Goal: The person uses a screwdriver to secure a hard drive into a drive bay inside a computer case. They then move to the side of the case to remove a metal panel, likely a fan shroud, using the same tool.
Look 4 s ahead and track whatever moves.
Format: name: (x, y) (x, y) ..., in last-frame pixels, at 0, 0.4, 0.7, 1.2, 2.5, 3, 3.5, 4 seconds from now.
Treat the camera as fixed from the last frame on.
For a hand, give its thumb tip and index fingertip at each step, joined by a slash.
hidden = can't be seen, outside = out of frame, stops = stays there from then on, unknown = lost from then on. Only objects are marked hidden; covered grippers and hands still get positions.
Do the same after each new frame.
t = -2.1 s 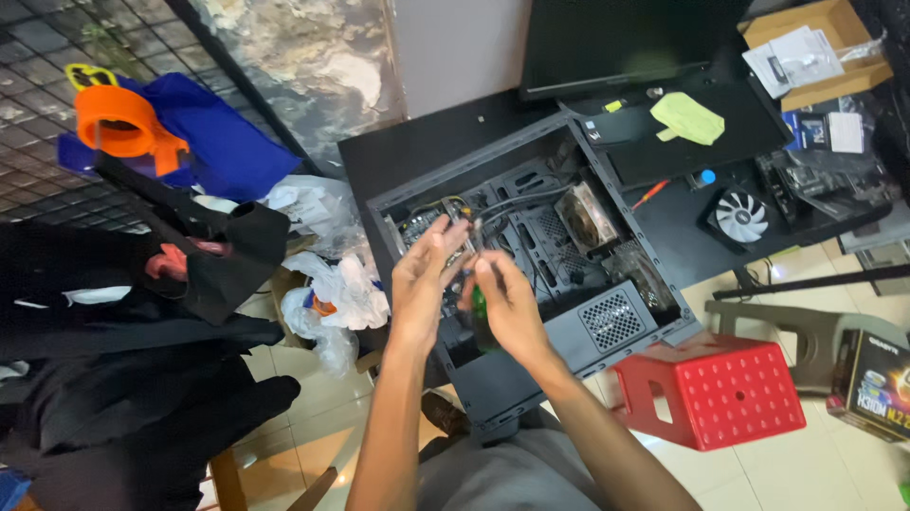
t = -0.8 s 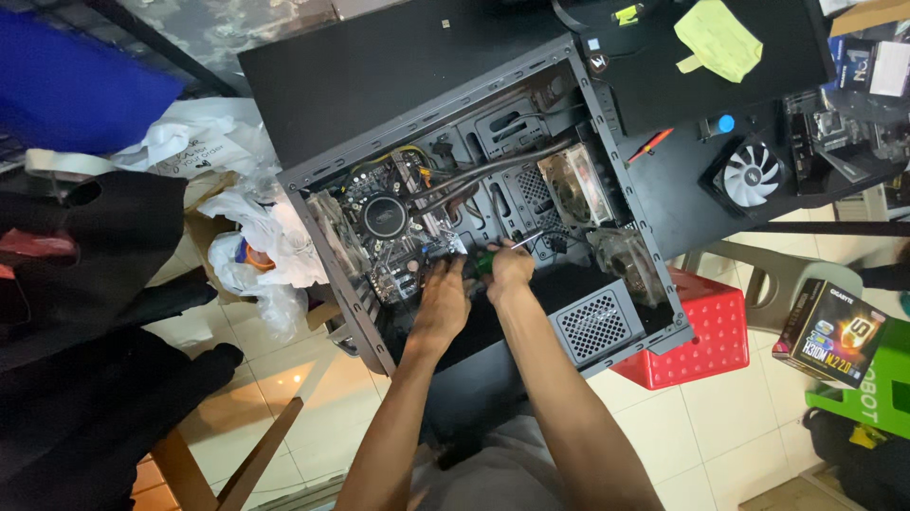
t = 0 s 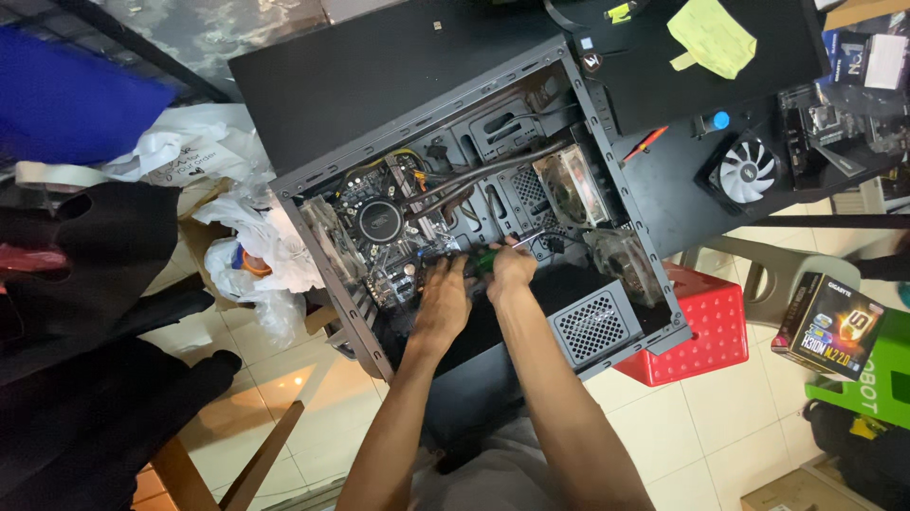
green-handled screwdriver: (491, 257) (491, 256) (492, 255) (492, 254) (484, 254) (489, 248) (482, 245) (484, 236)
left hand: (470, 289)/(465, 258) (466, 295)/(465, 258) (468, 290)/(466, 258) (469, 295)/(466, 253) (482, 277)/(470, 249) (488, 268)/(479, 249) (494, 264)/(480, 241) (494, 275)/(481, 249)
right hand: (499, 246)/(501, 237) (500, 246)/(500, 236) (502, 247)/(501, 235) (493, 234)/(504, 231) (492, 255)/(489, 259) (488, 263)/(493, 245) (506, 259)/(486, 226) (495, 218)/(488, 231)

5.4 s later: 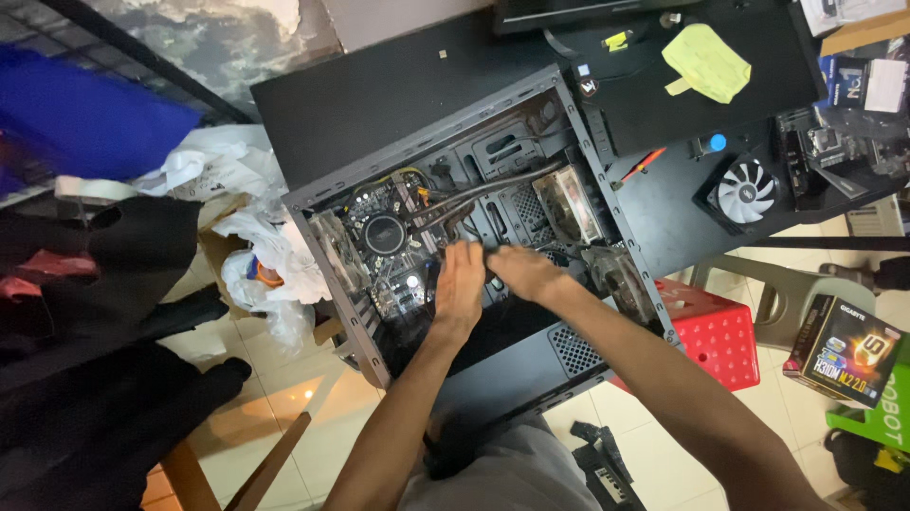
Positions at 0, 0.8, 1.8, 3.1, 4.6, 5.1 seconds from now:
left hand: (465, 287)/(476, 255) (472, 279)/(479, 249) (495, 280)/(479, 262) (475, 277)/(473, 265) (475, 268)/(466, 282) (480, 287)/(469, 276)
right hand: (501, 288)/(496, 282) (509, 276)/(495, 266) (467, 276)/(492, 263) (500, 262)/(498, 270) (490, 273)/(482, 254) (492, 279)/(482, 269)

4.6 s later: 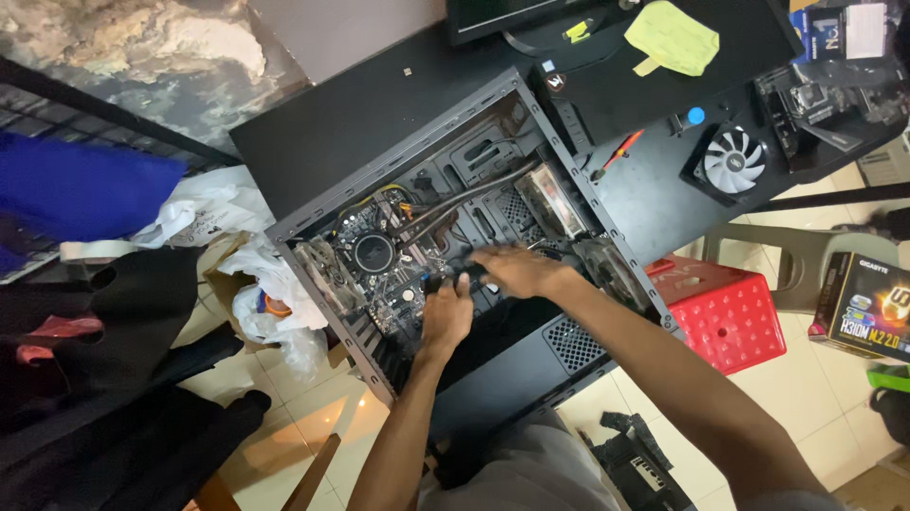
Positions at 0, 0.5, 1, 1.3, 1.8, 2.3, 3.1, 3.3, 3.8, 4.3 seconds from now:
green-handled screwdriver: (476, 271) (477, 273) (493, 274) (495, 281) (498, 281) (505, 284) (499, 279) (491, 271) (492, 280) (495, 271)
left hand: (464, 276)/(459, 291) (472, 294)/(461, 285) (480, 297)/(482, 272) (486, 304)/(483, 276) (490, 306)/(489, 277) (505, 292)/(496, 303) (494, 266)/(491, 300) (503, 276)/(483, 266) (498, 281)/(495, 299) (495, 278)/(493, 259)
right hand: (477, 280)/(468, 262) (484, 284)/(473, 275) (552, 245)/(598, 185) (562, 241)/(561, 201) (554, 239)/(553, 202) (556, 239)/(555, 203) (559, 240)/(555, 201) (557, 237)/(555, 202) (551, 241)/(555, 202) (558, 238)/(556, 205)

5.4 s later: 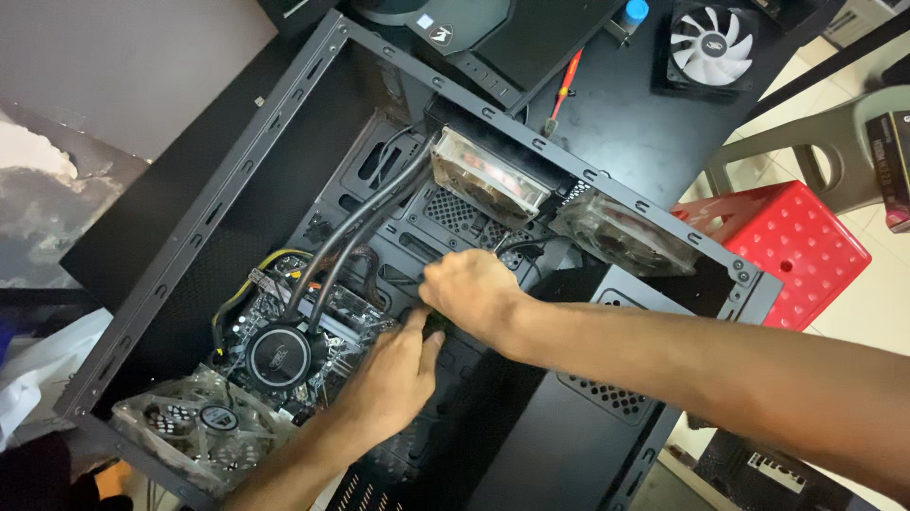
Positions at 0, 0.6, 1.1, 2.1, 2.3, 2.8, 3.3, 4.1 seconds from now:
green-handled screwdriver: (438, 321) (453, 317) (452, 317) (451, 309) (432, 321) (462, 306) (439, 329) (462, 303)
left hand: (439, 340)/(433, 312) (462, 349)/(440, 304) (437, 343)/(431, 305) (449, 337)/(431, 308) (432, 333)/(442, 345) (459, 356)/(427, 289) (442, 342)/(430, 351) (478, 312)/(460, 297)
right hand: (453, 291)/(446, 306) (458, 307)/(454, 337) (475, 325)/(433, 309) (455, 309)/(456, 324) (444, 298)/(441, 315) (459, 307)/(421, 283) (451, 349)/(428, 302) (559, 109)/(549, 160)

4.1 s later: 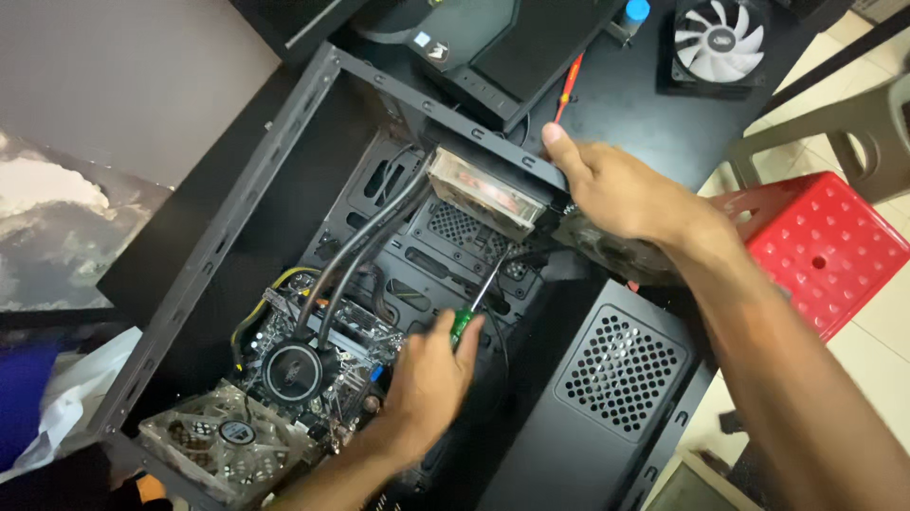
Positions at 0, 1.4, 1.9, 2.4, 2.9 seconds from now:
green-handled screwdriver: (465, 318) outside (772, 279) (672, 262) (698, 261)
open black computer case: (434, 312) outside (436, 375) (422, 366) (453, 363)
left hand: (481, 328)/(464, 312) outside (793, 230)/(606, 253) (656, 216)/(564, 240) (687, 216)/(582, 252)
right hand: (545, 129)/(544, 175) outside/(630, 510) (738, 209)/(703, 237) (634, 255)/(651, 275) (663, 252)/(671, 275)

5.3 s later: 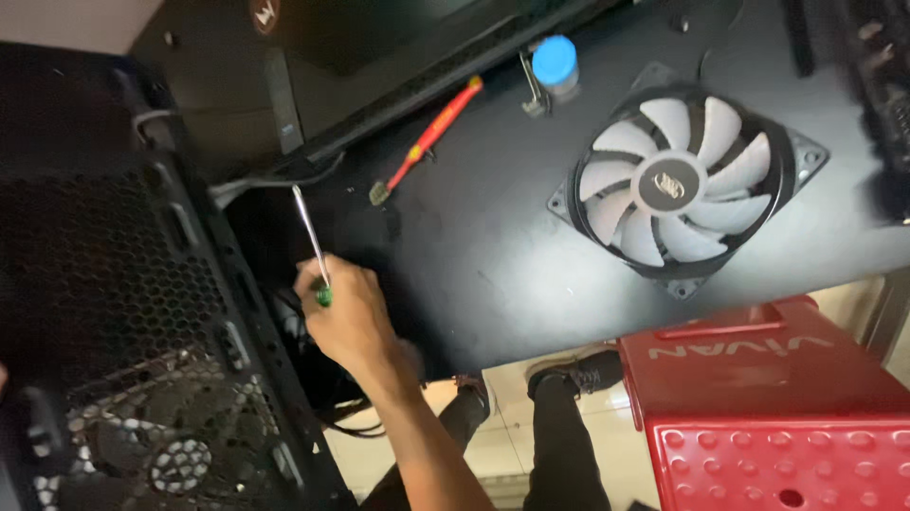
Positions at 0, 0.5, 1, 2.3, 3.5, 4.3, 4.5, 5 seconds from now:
green-handled screwdriver: (321, 284) (312, 265) (305, 250) outside outside outside outside outside
open black computer case: hidden (126, 303) (137, 292) (99, 355) (53, 366) stops
right hand: (306, 291)/(300, 291) (293, 254)/(281, 254) (313, 298)/(309, 285) outside outside outside outside outside

